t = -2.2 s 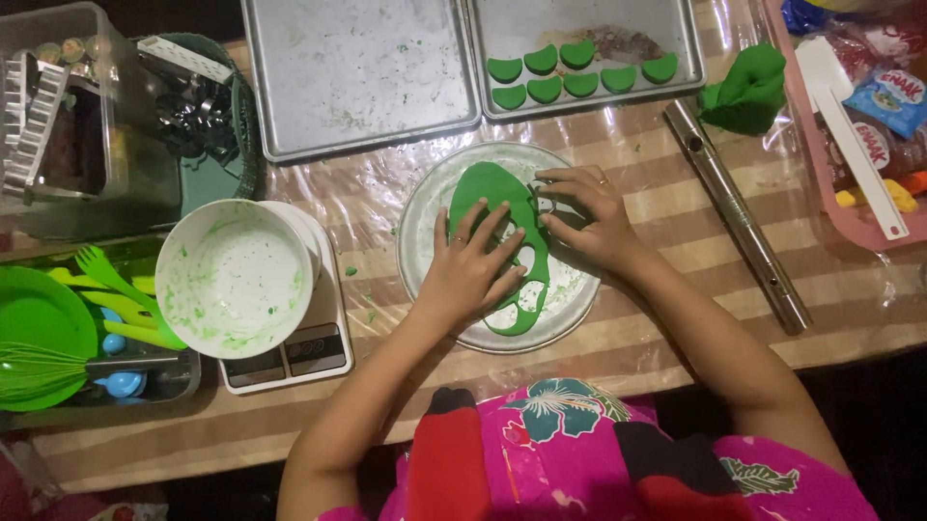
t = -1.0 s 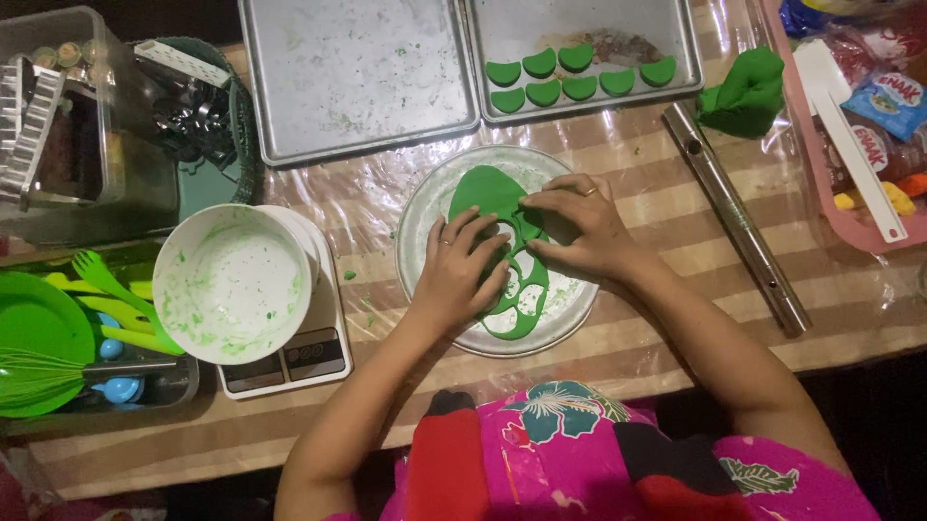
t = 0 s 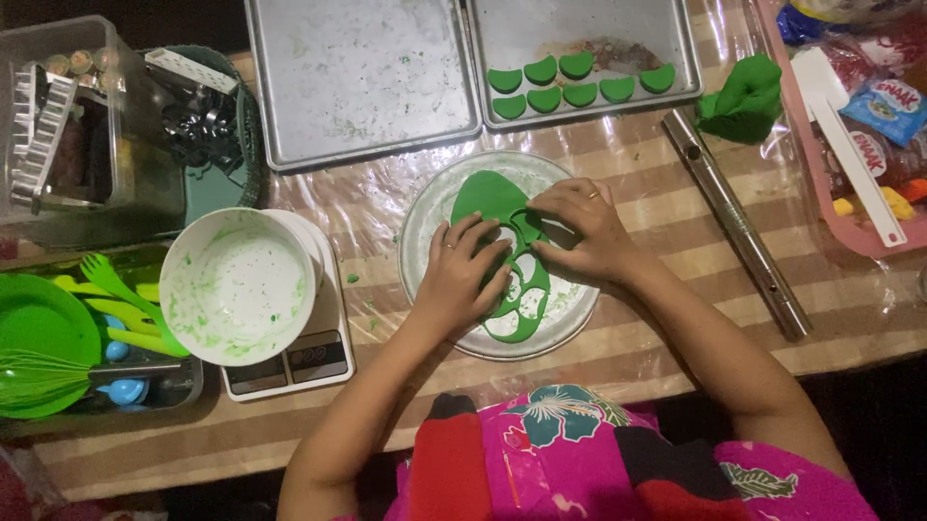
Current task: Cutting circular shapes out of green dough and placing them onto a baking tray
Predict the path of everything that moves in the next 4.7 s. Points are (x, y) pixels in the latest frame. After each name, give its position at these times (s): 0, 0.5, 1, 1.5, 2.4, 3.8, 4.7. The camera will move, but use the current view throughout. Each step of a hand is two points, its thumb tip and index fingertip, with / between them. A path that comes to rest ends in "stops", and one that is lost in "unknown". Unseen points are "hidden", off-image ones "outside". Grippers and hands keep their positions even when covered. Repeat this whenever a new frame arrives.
left hand: (509, 268)/(510, 243) (508, 268)/(507, 238) (508, 269)/(506, 236) (507, 267)/(506, 236) (511, 272)/(509, 233) (510, 271)/(523, 241) (508, 269)/(528, 240)

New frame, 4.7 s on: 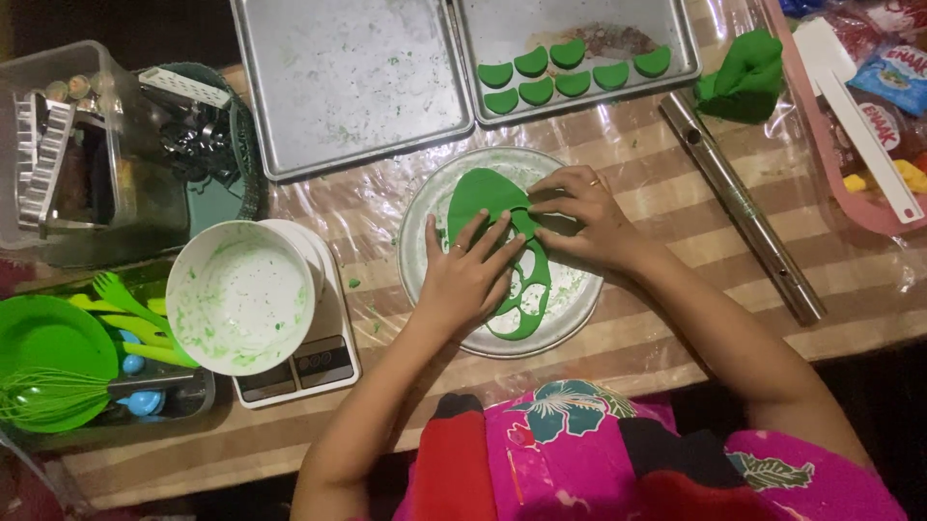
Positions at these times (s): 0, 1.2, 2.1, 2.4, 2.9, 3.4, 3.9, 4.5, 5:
right hand: (532, 228)/(529, 211) (533, 229)/(531, 216) (534, 225)/(533, 214) (533, 225)/(533, 213) (533, 225)/(532, 213) (528, 235)/(523, 212) (526, 236)/(520, 215) (535, 230)/(525, 192) (536, 231)/(526, 193)

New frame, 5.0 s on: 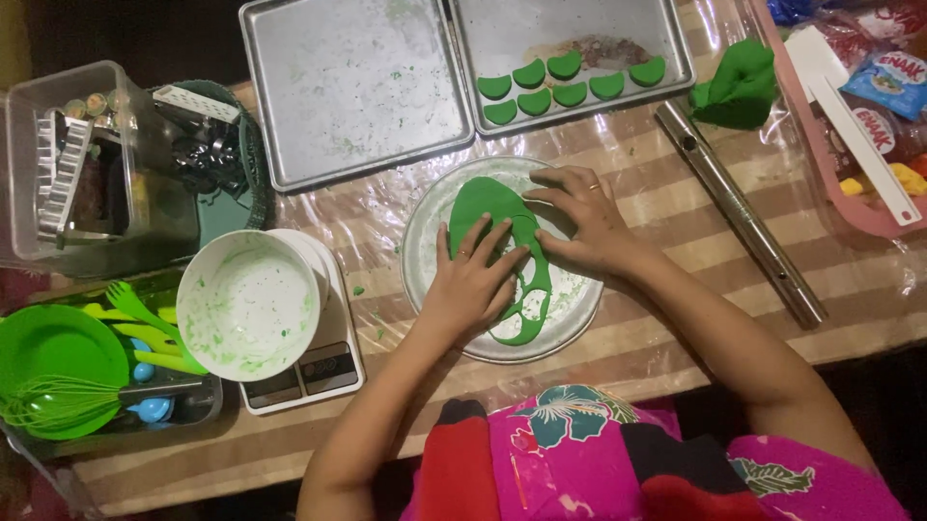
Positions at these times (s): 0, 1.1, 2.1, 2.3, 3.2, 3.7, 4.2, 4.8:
left hand: (510, 276)/(528, 249) (510, 276)/(498, 221) stops
right hand: (535, 236)/(525, 198) (532, 235)/(517, 207) (527, 240)/(520, 215) (528, 239)/(521, 217) (525, 246)/(518, 216) (515, 243)/(512, 223) stops

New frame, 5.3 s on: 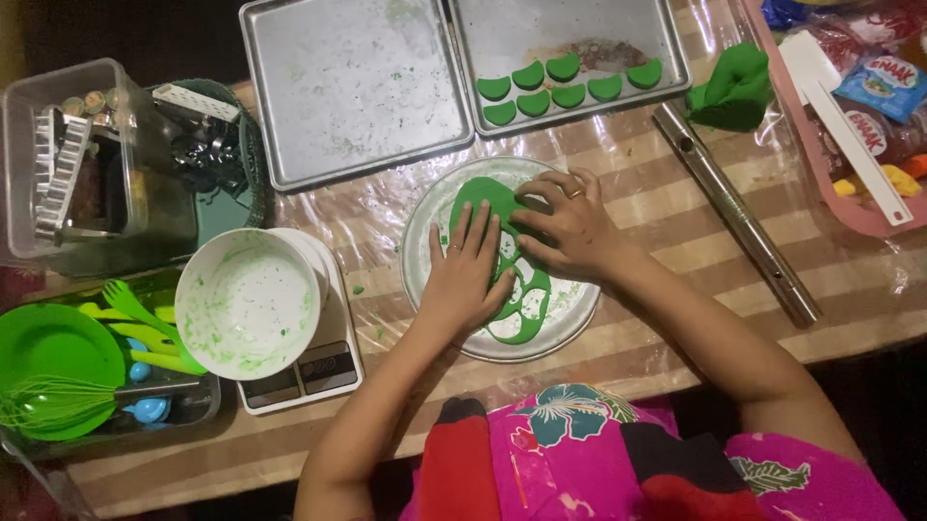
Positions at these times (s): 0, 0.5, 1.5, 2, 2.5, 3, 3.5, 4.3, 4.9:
small metal cookie cutter: (524, 227) (526, 226) (527, 227) (528, 224) (527, 224) (527, 224) (525, 226) (529, 235) (506, 270)
small green dough cutout: hidden hidden hidden hidden hidden hidden hidden (532, 239) (512, 276)
left hand: (513, 271)/(498, 219) (514, 273)/(498, 219) (514, 272)/(498, 218) (514, 273)/(498, 220) (513, 273)/(499, 220) (513, 272)/(501, 219) (513, 273)/(501, 220) (513, 272)/(502, 220) (508, 274)/(493, 276)
right hand: (516, 239)/(511, 218) (527, 244)/(510, 214) (532, 244)/(513, 217) (529, 232)/(524, 213) (531, 236)/(524, 217) (530, 232)/(522, 216) (520, 239)/(514, 220) (530, 239)/(523, 228) (497, 294)/(492, 252)

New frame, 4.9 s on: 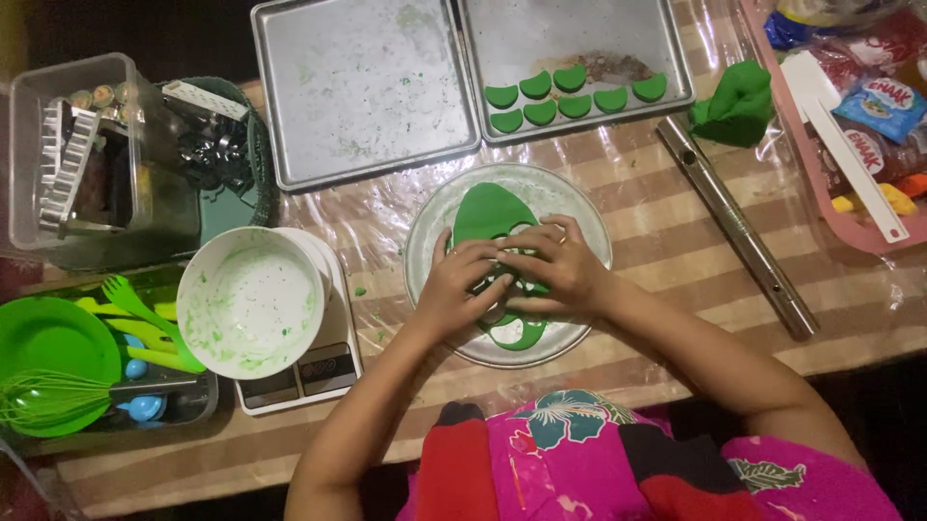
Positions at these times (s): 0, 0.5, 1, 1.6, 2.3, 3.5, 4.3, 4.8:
left hand: (512, 280)/(496, 282) (515, 289)/(506, 283) (512, 291)/(506, 281) (512, 290)/(509, 280) (514, 301)/(512, 279) (513, 302)/(513, 277) (511, 297)/(515, 276) (514, 302)/(517, 269)
right hand: (501, 299)/(497, 257) (508, 286)/(499, 270) (503, 285)/(496, 272) (503, 297)/(498, 269) (509, 313)/(502, 274) (511, 307)/(505, 276) (518, 309)/(506, 278) (503, 299)/(496, 265)

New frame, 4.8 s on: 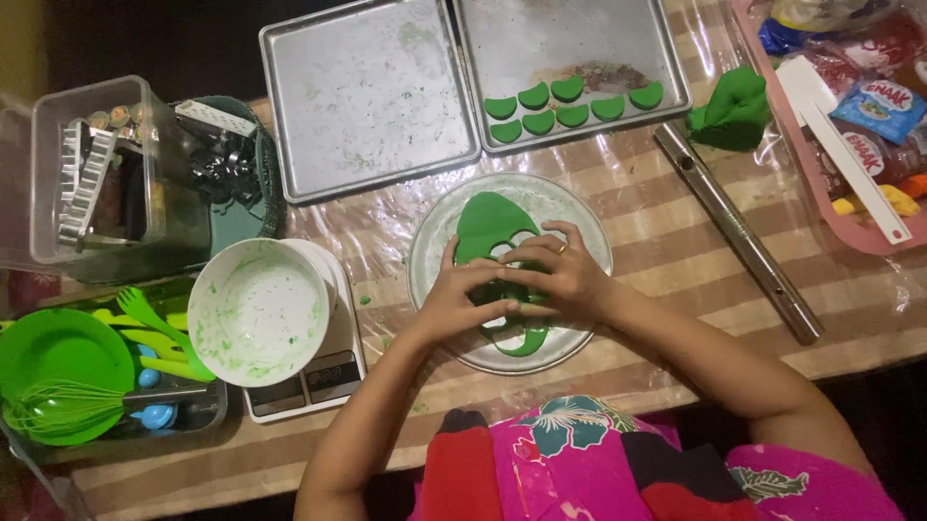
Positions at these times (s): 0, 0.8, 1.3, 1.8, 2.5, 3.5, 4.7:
right hand: (504, 305)/(496, 273) (507, 290)/(498, 281) (507, 303)/(503, 266) (517, 319)/(507, 268) (518, 321)/(505, 270) (512, 312)/(504, 270) (510, 310)/(506, 284)

